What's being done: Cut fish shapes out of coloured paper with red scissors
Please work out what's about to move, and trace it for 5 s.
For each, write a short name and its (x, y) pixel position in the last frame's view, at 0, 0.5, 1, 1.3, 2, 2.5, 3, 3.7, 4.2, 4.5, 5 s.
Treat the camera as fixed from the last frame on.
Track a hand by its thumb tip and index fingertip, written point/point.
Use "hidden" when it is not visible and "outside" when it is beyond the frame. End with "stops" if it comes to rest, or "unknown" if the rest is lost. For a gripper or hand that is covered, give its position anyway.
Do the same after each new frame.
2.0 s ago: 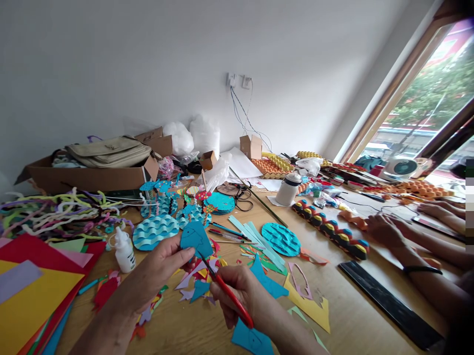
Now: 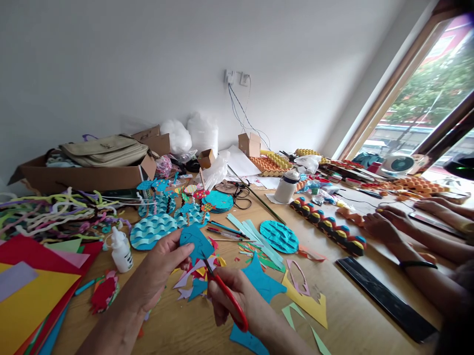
small blue paper fish piece: (196, 244) (199, 243) (198, 245) (198, 244) (200, 246) (200, 247) (200, 248) (203, 251) (204, 254) (210, 257) (209, 263)
left hand: (199, 244)/(193, 249) (206, 246)/(199, 252) (207, 247)/(193, 257) (207, 248)/(194, 258) (208, 250)/(198, 260) (209, 250)/(200, 259) (208, 250)/(196, 260) (211, 254)/(201, 264) (207, 246)/(203, 252) (214, 251)/(213, 254) (214, 252)/(215, 259)
right hand: (207, 281)/(211, 300) (212, 273)/(202, 295) (213, 274)/(205, 297) (213, 273)/(205, 297) (214, 274)/(209, 298) (214, 276)/(211, 297) (211, 276)/(210, 296) (207, 277)/(212, 296) (213, 276)/(211, 296) (216, 272)/(209, 297) (217, 274)/(210, 300)

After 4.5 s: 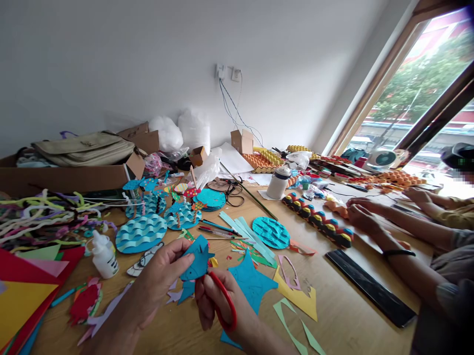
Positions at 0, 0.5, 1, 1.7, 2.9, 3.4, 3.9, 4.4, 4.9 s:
red-handled scissors: (213, 289) (213, 288) (215, 287) (214, 288) (210, 289) (211, 289) (211, 272) (212, 258) (216, 241)
small blue paper fish piece: (196, 258) (196, 264) (197, 265) (195, 266) (193, 267) (195, 270) (190, 261) (191, 274) (187, 245)
left hand: (200, 252)/(200, 255) (202, 253)/(203, 260) (202, 255)/(205, 260) (201, 255)/(203, 261) (199, 258)/(199, 266) (201, 261)/(202, 266) (198, 255)/(194, 262) (195, 276)/(192, 282) (197, 245)/(197, 250)
right hand: (203, 274)/(197, 300) (205, 276)/(197, 303) (204, 278)/(200, 302) (202, 279)/(199, 299) (189, 282)/(197, 297) (194, 278)/(197, 294) (203, 262)/(204, 281) (199, 274)/(204, 263) (199, 242)/(206, 240)

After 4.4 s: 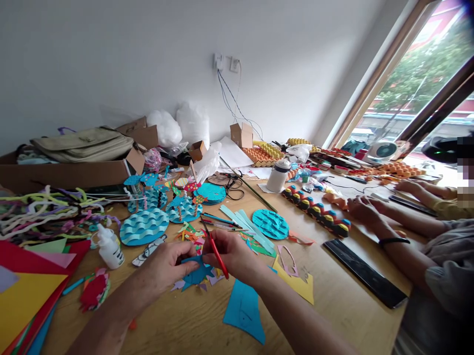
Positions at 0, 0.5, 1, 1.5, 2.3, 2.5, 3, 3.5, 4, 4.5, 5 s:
red-handled scissors: (214, 248) (218, 231) (220, 267) (213, 270) (212, 269) (213, 269) (214, 271) (217, 275) stops
small blue paper fish piece: (194, 262) (190, 235) (175, 231) (178, 234) (179, 234) (180, 234) (179, 237) (180, 242) (182, 243) (184, 243) (185, 245)
left hand: (198, 264)/(196, 270) (199, 235)/(199, 240) (188, 231)/(185, 238) (190, 235)/(188, 241) (193, 233)/(190, 239) (193, 233)/(192, 238) (190, 236)/(191, 245) (192, 241)/(194, 248) (192, 244)/(192, 252) stops
right hand: (202, 262)/(206, 252) (201, 232)/(208, 230) (206, 260)/(217, 273) (199, 268)/(209, 282) (196, 269)/(208, 281) (197, 268)/(208, 282) (199, 273)/(212, 284) (201, 276)/(218, 287) (205, 277)/(217, 289) stops

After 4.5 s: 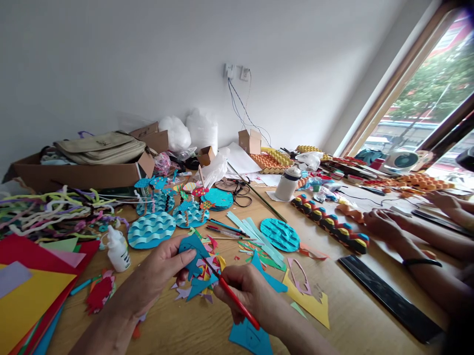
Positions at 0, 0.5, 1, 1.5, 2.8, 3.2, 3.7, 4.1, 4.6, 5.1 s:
small blue paper fish piece: (193, 251) (194, 253) (195, 254) (195, 257) (203, 258) (204, 260) (208, 262) stops
left hand: (203, 250)/(198, 258) (203, 251)/(198, 260) (203, 252)/(200, 259) (204, 251)/(205, 254) (207, 249)/(207, 251) (207, 251)/(209, 252) (212, 251)/(210, 256) (212, 253)/(210, 258) (213, 252)/(210, 261) (213, 253)/(209, 263)
right hand: (210, 291)/(227, 302) (210, 293)/(228, 305) (211, 292)/(229, 303) (207, 283)/(218, 299) (219, 273)/(208, 298) (220, 275)/(209, 298) (216, 277)/(208, 299) (215, 279)/(206, 298) (214, 279)/(210, 301) (215, 279)/(212, 299)

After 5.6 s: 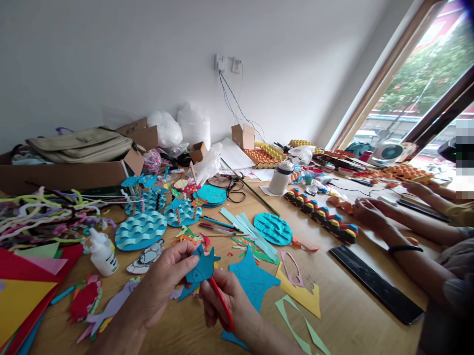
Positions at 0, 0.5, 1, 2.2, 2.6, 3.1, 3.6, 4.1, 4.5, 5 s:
red-handled scissors: (218, 292) (215, 285) (224, 250) (229, 248) (221, 248) (226, 239) (215, 250) (214, 283) (213, 280) (213, 279)
small blue paper fish piece: (201, 264) (199, 261) (198, 262) (186, 247) (186, 246) (190, 248) (183, 249) stops
left hand: (203, 255)/(200, 261) (201, 252)/(198, 260) (202, 255)/(195, 259) (197, 247)/(198, 243) (199, 246)/(199, 241) (199, 249)/(199, 251) (194, 245)/(192, 246) (191, 244)/(185, 251) (191, 243)/(188, 251) (194, 247)/(190, 250)
right hand: (201, 280)/(200, 298) (205, 270)/(202, 292) (208, 265)/(214, 253) (211, 244)/(217, 244) (202, 250)/(209, 244) (206, 245)/(213, 238) (199, 249)/(206, 257) (197, 282)/(210, 298) (194, 283)/(209, 297) (195, 279)/(205, 295)

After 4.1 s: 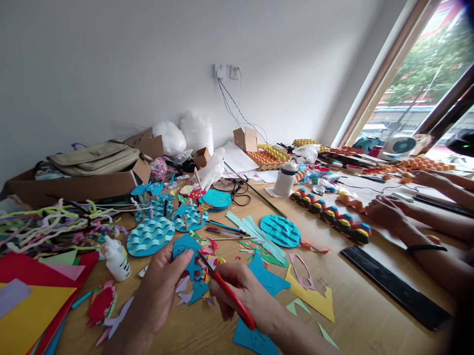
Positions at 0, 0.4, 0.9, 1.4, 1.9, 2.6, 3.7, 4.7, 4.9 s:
left hand: (199, 247)/(193, 254) (199, 247)/(196, 254) (201, 250)/(197, 253) (202, 251)/(199, 256) (203, 251)/(201, 257) (204, 256)/(207, 260) (203, 251)/(200, 255) stops

